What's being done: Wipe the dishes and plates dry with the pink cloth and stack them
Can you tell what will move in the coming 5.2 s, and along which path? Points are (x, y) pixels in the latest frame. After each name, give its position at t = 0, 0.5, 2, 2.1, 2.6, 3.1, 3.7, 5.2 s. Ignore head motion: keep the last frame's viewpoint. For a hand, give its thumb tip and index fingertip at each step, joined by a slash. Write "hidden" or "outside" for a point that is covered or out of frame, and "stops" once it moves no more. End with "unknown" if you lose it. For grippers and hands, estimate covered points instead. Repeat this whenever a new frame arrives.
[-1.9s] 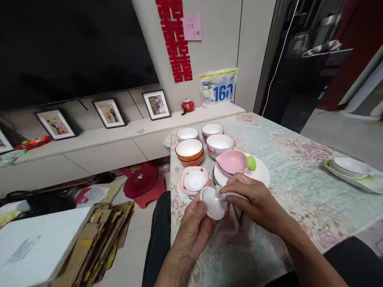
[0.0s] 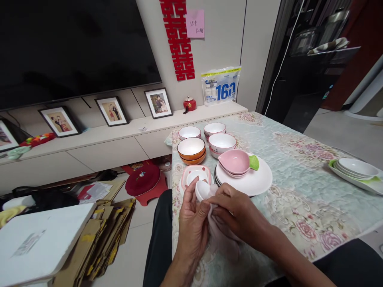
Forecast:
small white dish: (203, 192) (205, 192) (215, 202) (216, 208) (216, 207) (215, 201) (216, 203) (211, 200)
pink cloth: (223, 234) (221, 234) (236, 233) (240, 241) (238, 242) (236, 244) (237, 240) (237, 244)
left hand: (207, 197)/(196, 179) (197, 189)/(200, 180) (223, 210)/(227, 189) (226, 216)/(232, 197) (228, 219)/(224, 191) (224, 210)/(222, 186) (215, 202)/(222, 195) (219, 207)/(218, 188)
right hand: (218, 206)/(210, 212) (216, 206)/(213, 211) (225, 197)/(217, 199) (223, 202)/(212, 204) (225, 198)/(214, 201) (224, 193)/(218, 194) (223, 201)/(218, 209) (219, 198)/(215, 205)

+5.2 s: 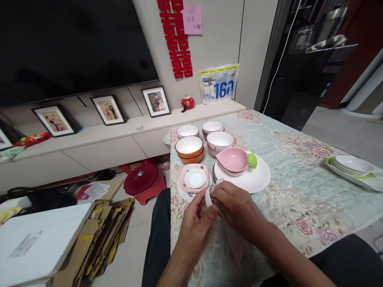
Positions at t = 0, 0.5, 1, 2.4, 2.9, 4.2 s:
pink cloth: (235, 242) (237, 242) (232, 238) (234, 218) (233, 229) (236, 227)
left hand: (217, 205)/(216, 187) (217, 205)/(215, 186) (206, 194)/(205, 180) (209, 200)/(207, 196) (215, 205)/(217, 206) (205, 207)/(205, 201)
right hand: (217, 197)/(213, 203) (213, 201)/(214, 204) (214, 212)/(210, 208) (225, 183)/(215, 180) (218, 200)/(206, 197) (226, 187)/(216, 190)

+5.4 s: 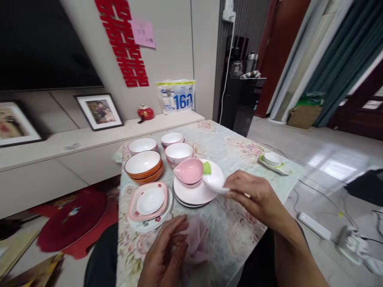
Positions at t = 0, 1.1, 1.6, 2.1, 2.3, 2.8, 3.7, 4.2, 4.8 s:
small white dish: (215, 184) (272, 155) (272, 154) (268, 158) stops
small white dish: (150, 200) (150, 200) (150, 200) (150, 200) (150, 200) (150, 202) (157, 207) (172, 226) (153, 216)
pink cloth: (196, 238) (196, 238) (196, 238) (196, 238) (196, 238) (196, 238) (196, 238) (196, 238) (192, 248)
right hand: (227, 192)/(223, 194) (277, 161)/(271, 160) (279, 160)/(275, 155) (197, 227)/(187, 228) (191, 218)/(177, 223) (184, 206)/(174, 208) (178, 208)/(165, 202) (180, 213)/(176, 217) (181, 233)/(176, 240)

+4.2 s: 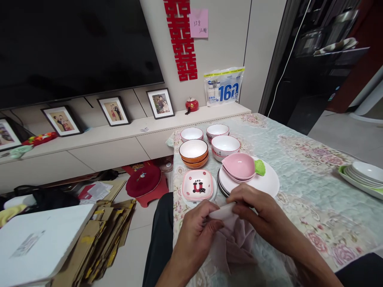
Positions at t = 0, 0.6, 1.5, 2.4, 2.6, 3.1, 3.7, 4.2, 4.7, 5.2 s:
small white dish: (223, 212) (205, 197) (225, 203) (225, 205) (230, 209) (232, 212) (236, 216) (229, 217) (231, 211) (232, 205)
pink cloth: (233, 243) (236, 239) (240, 221) (245, 234) (254, 240) (229, 193) (261, 246) (241, 241) (234, 190) (255, 238)
left hand: (221, 218)/(222, 220) (210, 200)/(207, 195) (235, 212)/(235, 210) (234, 214)/(233, 209) (232, 213)/(231, 206) (230, 215)/(231, 221) (237, 223)/(237, 224) (233, 222)/(238, 226) (234, 218)/(235, 228) (235, 219)/(233, 212)
right hand: (235, 203)/(231, 206) (231, 222)/(226, 226) (241, 195)/(230, 188) (237, 195)/(226, 190) (240, 197)/(230, 194) (230, 211)/(219, 204) (242, 199)/(232, 202) (236, 207)/(222, 198) (233, 209)/(220, 200) (243, 190)/(231, 192)

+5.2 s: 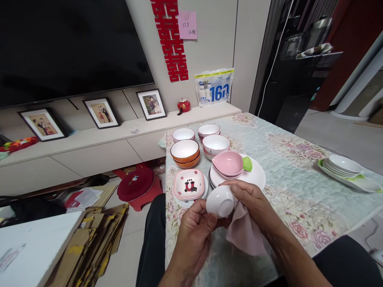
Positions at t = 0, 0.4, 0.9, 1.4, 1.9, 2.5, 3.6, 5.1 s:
small white dish: (220, 202) (211, 212) (211, 199) (204, 196) (206, 197) (210, 199) (221, 209) (218, 213)
pink cloth: (244, 231) (225, 234) (230, 219) (220, 224) (217, 195) (218, 199) (238, 230) (232, 239)
left hand: (219, 213)/(219, 208) (221, 214)/(223, 217) (214, 209)/(212, 198) (211, 204)/(208, 197) (214, 207)/(211, 199) (216, 206)/(213, 196) (222, 219)/(227, 220) (219, 219)/(220, 219)
right hand: (229, 186)/(218, 188) (218, 205)/(206, 198) (224, 193)/(221, 181) (220, 201)/(213, 200) (221, 206)/(212, 208) (224, 201)/(219, 204) (228, 188)/(223, 193) (228, 192)/(223, 208)

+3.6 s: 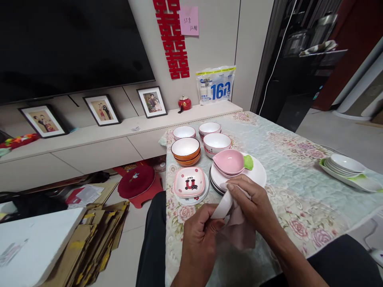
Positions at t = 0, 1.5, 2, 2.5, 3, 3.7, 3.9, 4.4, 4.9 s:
small white dish: (222, 206) (219, 211) (213, 207) (213, 203) (212, 210) (209, 212) (209, 211) (214, 210) (212, 207)
pink cloth: (239, 228) (233, 236) (228, 222) (243, 238) (241, 239) (236, 241) (234, 240) (246, 239) (238, 238)
left hand: (223, 217)/(228, 217) (221, 217)/(221, 217) (217, 211)/(218, 213) (210, 208)/(212, 206) (217, 212)/(218, 214) (214, 213)/(216, 219) (214, 213)/(216, 217) (213, 210)/(214, 212) (209, 211)/(209, 212)
right hand: (229, 186)/(224, 191) (229, 190)/(224, 206) (226, 198)/(215, 195) (226, 190)/(218, 190) (220, 201)/(212, 201) (218, 206)/(209, 208) (218, 204)/(208, 203) (224, 196)/(219, 200) (221, 198)/(213, 198)

